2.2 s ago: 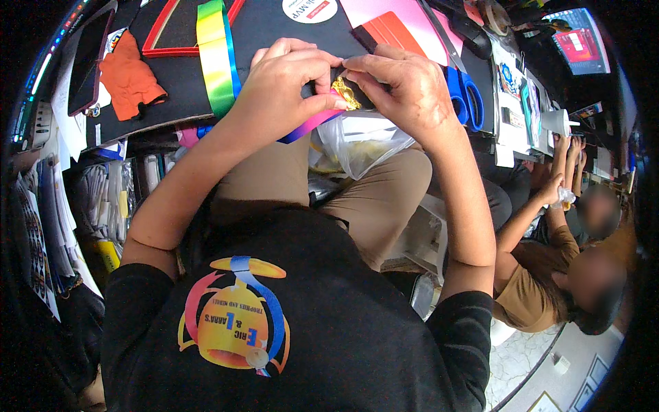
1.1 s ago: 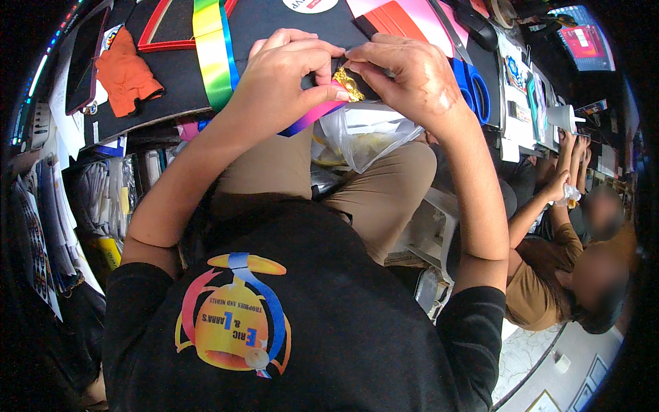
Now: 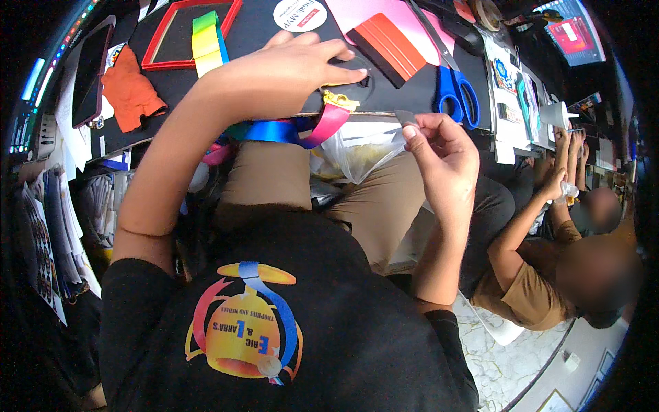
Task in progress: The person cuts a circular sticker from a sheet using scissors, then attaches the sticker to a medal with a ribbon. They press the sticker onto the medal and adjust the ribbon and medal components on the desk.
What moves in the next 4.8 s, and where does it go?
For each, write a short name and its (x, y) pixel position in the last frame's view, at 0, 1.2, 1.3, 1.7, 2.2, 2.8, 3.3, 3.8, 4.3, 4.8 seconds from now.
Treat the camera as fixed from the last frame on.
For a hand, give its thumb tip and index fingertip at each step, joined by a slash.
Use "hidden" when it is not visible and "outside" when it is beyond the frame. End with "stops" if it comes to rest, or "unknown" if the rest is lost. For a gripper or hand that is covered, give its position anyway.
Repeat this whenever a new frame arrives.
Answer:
clear medal with rainbow ribbon: (348, 80) (329, 96) (329, 96) (330, 97) (331, 97) (332, 98) (332, 97) (333, 100) (329, 87) (326, 87)
thin metal cutter blade: (407, 118) (362, 123) (369, 117) (367, 112) (366, 113) (364, 112) (362, 109) (402, 110) (408, 71) (421, 90)
left hand: (306, 85)/(355, 74) (330, 127)/(333, 72) (326, 128)/(329, 70) (327, 128)/(332, 68) (330, 124)/(337, 66) (328, 125)/(335, 67) (333, 121)/(335, 67) (333, 125)/(340, 76) (333, 126)/(346, 108) (328, 124)/(340, 104)
right hand: (407, 130)/(410, 125) (360, 127)/(358, 115) (372, 130)/(371, 114) (374, 133)/(365, 111) (376, 133)/(366, 114) (373, 133)/(364, 112) (376, 132)/(363, 111) (414, 130)/(407, 101) (414, 81)/(412, 62) (425, 103)/(426, 79)

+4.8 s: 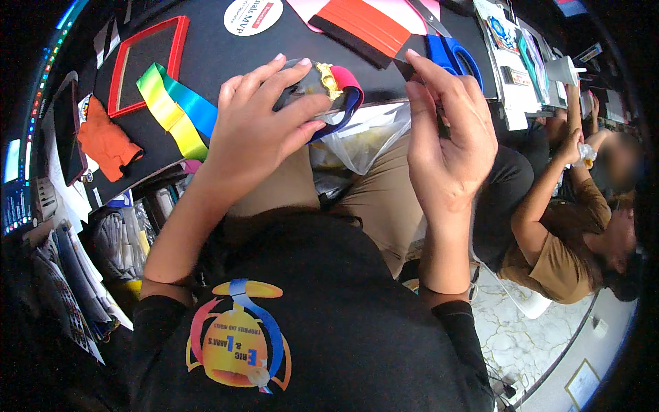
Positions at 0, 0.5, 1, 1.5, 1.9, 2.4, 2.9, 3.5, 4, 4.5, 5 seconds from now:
clear medal with rainbow ribbon: (301, 87) (316, 107) (318, 108) (318, 107) (319, 105) (319, 103) (318, 103) (316, 105) stops
thin metal cutter blade: (406, 71) (347, 104) (345, 98) (342, 93) (349, 96) (349, 101) (351, 94) (344, 95) hidden hidden hidden
left hand: (312, 125)/(320, 102) (321, 139)/(311, 106) (325, 138)/(311, 110) (328, 140)/(312, 104) (331, 140)/(315, 104) (328, 139)/(311, 107) (330, 138)/(308, 108) (329, 139)/(311, 101) (324, 142)/(307, 99) (321, 147)/(309, 102) (319, 145)/(308, 105)
right hand: (415, 86)/(410, 58) (363, 129)/(352, 104) (363, 122)/(351, 97) (363, 112)/(348, 87) (372, 110)/(355, 90) (368, 127)/(355, 94) (382, 121)/(361, 93) (380, 112)/(346, 86) (344, 102)/(327, 86) (338, 109)/(323, 90) (333, 118)/(322, 88)

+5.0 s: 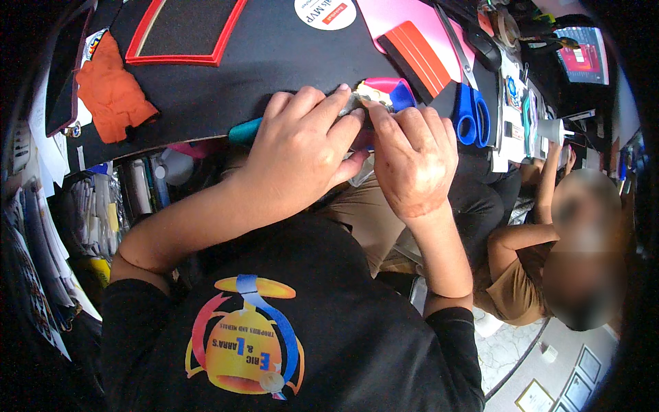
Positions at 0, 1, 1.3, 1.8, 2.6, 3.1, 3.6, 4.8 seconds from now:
clear medal with rainbow ribbon: (358, 122) (362, 120) (363, 120) (360, 118) (367, 120) (368, 120) (369, 118) (374, 119)
thin metal cutter blade: hidden hidden hidden hidden (377, 107) (385, 107) (389, 107) (439, 99)
left hand: (350, 156)/(356, 117) (350, 157)/(355, 118) (349, 157)/(356, 119) (356, 150)/(355, 122) (356, 158)/(361, 120) (357, 159)/(359, 121) (361, 157)/(359, 122) (363, 159)/(360, 122)
right hand: (374, 136)/(375, 106) (393, 137)/(378, 105) (383, 140)/(383, 112) (371, 139)/(378, 118) (387, 142)/(388, 114) (398, 143)/(395, 110) (416, 138)/(394, 108) (419, 137)/(408, 104)

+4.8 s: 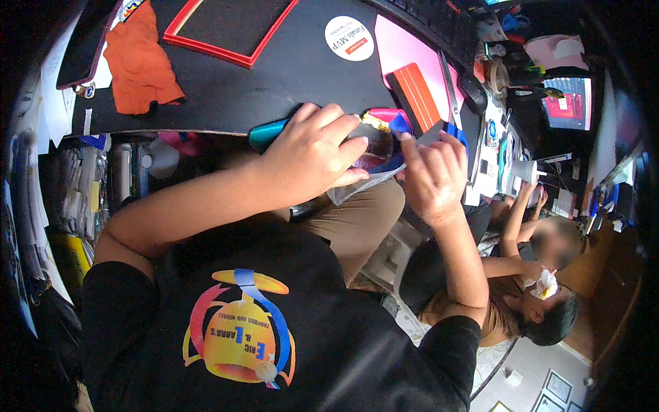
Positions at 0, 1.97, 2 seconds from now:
right hand: (406, 165)/(403, 135) (382, 121)/(383, 112) (382, 121)/(383, 111)

